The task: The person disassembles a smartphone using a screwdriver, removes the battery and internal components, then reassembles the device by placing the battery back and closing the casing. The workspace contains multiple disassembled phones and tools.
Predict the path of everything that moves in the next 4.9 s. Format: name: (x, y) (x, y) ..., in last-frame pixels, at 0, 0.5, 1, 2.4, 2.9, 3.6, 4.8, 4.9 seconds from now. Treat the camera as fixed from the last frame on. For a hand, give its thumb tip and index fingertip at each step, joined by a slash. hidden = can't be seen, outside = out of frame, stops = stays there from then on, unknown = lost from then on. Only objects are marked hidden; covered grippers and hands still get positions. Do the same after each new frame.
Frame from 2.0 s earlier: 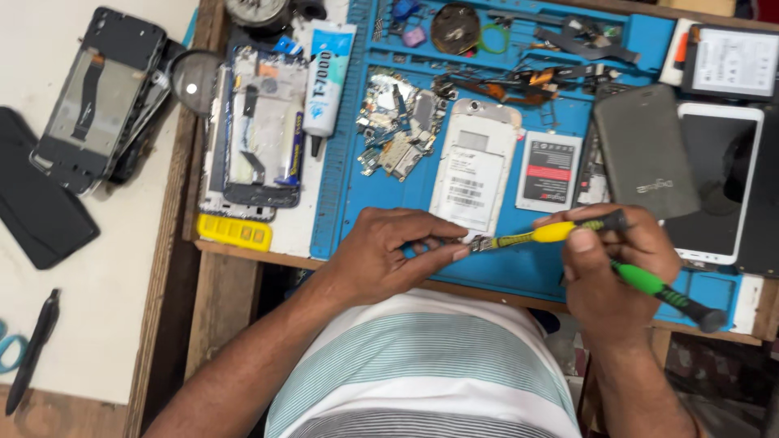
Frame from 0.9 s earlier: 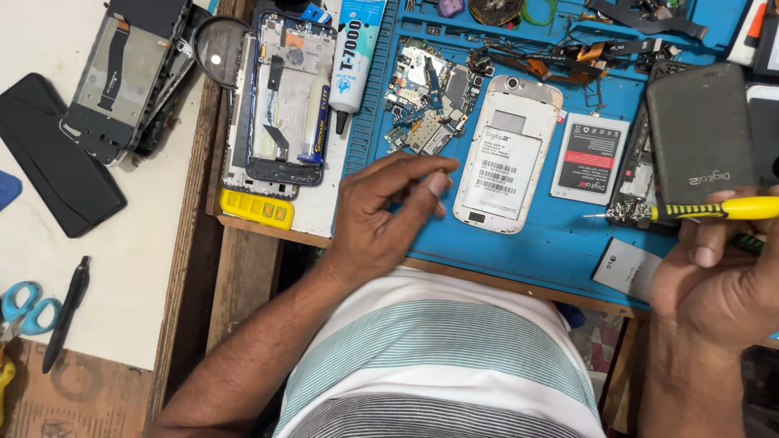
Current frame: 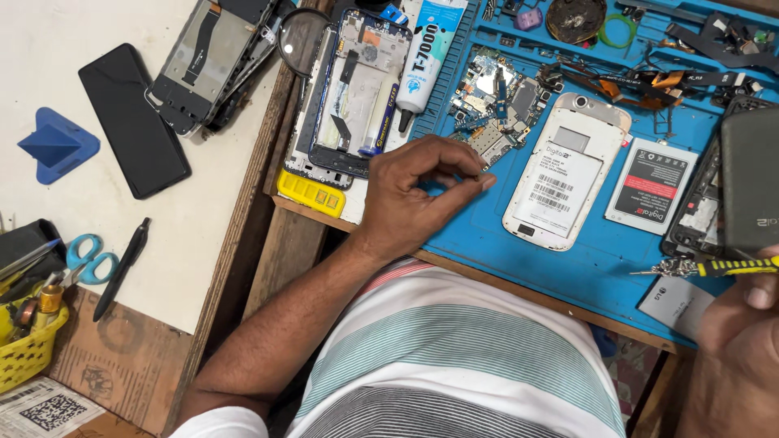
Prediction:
yellow and black screwdriver: (761, 265) (748, 258) (660, 283) (695, 289) (696, 274) (729, 278) (751, 279) (739, 264)
green and black screwdriver: hidden hidden (698, 312) (739, 314) (740, 288) (777, 299) outside outside
tiny copper-colored phone component: (482, 175) (486, 180) (574, 244) (613, 249) (620, 247) hidden hidden hidden
left hand: (484, 181)/(477, 172) (488, 186)/(488, 174) (578, 255)/(583, 230) (596, 264)/(604, 254) (596, 263)/(602, 257) (638, 127)/(629, 113) (616, 286)/(634, 263) (608, 265)/(626, 244)
right hand: outside/(760, 282) outside/(751, 268) (593, 265)/(610, 240) (627, 263)/(642, 247) (645, 250)/(640, 243) (686, 248)/(672, 243) (744, 260)/(721, 263) (745, 271)/(714, 255)

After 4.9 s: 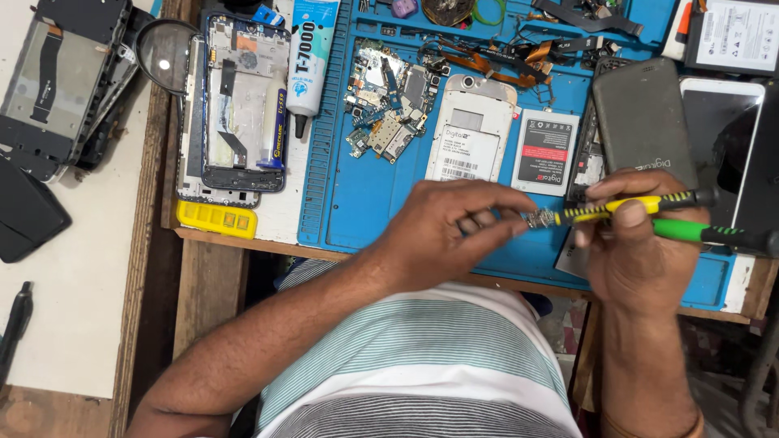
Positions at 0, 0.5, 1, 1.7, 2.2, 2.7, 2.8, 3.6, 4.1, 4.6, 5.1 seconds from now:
yellow and black screwdriver: (623, 208) (550, 192) (512, 210) stops
green and black screwdriver: (682, 230) (554, 262) (514, 242) stops
white smartphone body: (470, 140) (478, 147) (480, 154) (478, 155) (460, 189) (449, 186) (441, 188) (455, 210) (481, 209) (502, 199) (505, 205)
dark grey phone back cover: (643, 124) (643, 124) (642, 130) (661, 166) (519, 175) (495, 189) (493, 187) (498, 217) (505, 203) stops
left hand: (518, 231)/(530, 208) (485, 224)/(472, 128) (464, 225)/(476, 102) (416, 149)/(442, 131) (426, 143)/(479, 141) (423, 144)/(473, 128) (418, 144)/(471, 120) (443, 174)/(498, 160) (467, 202)/(490, 159) (465, 223)/(476, 148) (462, 211)/(477, 177)
right hand: (626, 214)/(604, 203) (544, 226)/(538, 189) (615, 199)/(666, 145) (668, 206)/(709, 145) (543, 176)/(591, 135) (494, 212)/(540, 140) (495, 211)/(540, 140) (501, 211)/(525, 185) (516, 250)/(534, 167) (551, 225)/(595, 120) (562, 209)/(580, 147)

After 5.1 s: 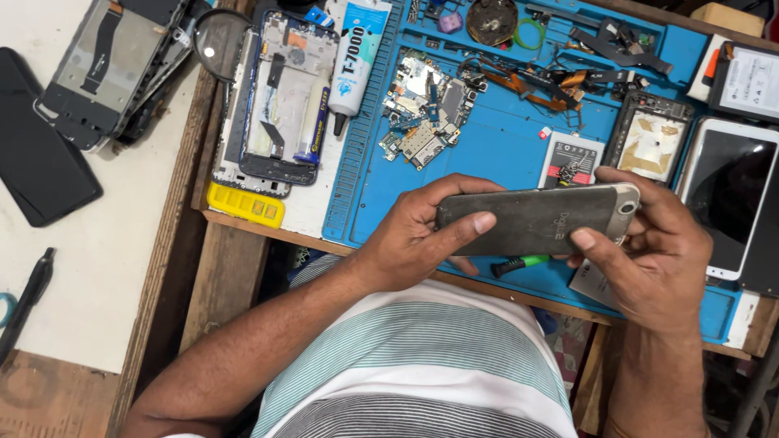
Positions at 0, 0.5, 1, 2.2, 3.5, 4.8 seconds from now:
white smartphone body: (538, 220) (541, 225) (550, 242) (553, 243) (565, 177) (528, 232)
dark grey phone back cover: (526, 223) (529, 228) (540, 247) (543, 246) hidden hidden
left hand: (486, 224)/(502, 193) (490, 237)/(498, 211) (500, 258)/(508, 233) (495, 259)/(514, 230) (490, 220)/(483, 235) (462, 223)/(484, 229)
right hand: (580, 232)/(603, 175) (584, 233)/(601, 186) (589, 241)/(594, 234) (566, 252)/(581, 233) (560, 227)/(548, 208) (534, 285)/(547, 231)

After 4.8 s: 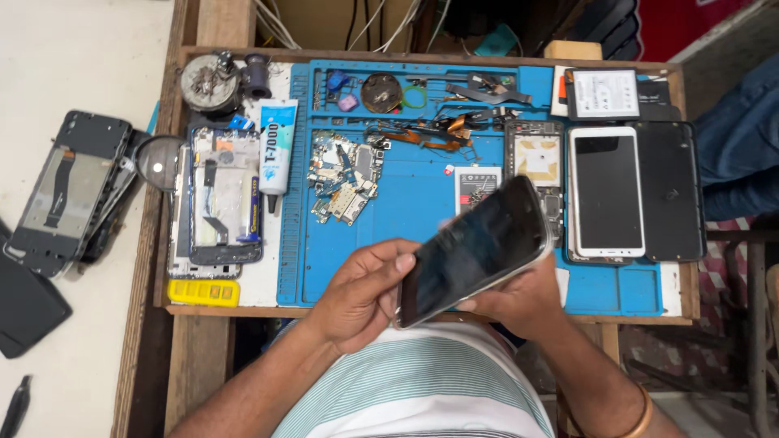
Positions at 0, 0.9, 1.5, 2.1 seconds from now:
white smartphone body: (475, 253) (498, 195) (222, 158) (250, 160)
dark grey phone back cover: hidden (496, 204) (223, 164) (250, 166)
left hand: (401, 260)/(423, 261) (434, 263)/(427, 275) (203, 195)/(186, 226) (32, 231)/outside
right hand: (469, 301)/(471, 250) (497, 236)/(510, 262) (488, 259)/(490, 258) (481, 266)/(484, 257)

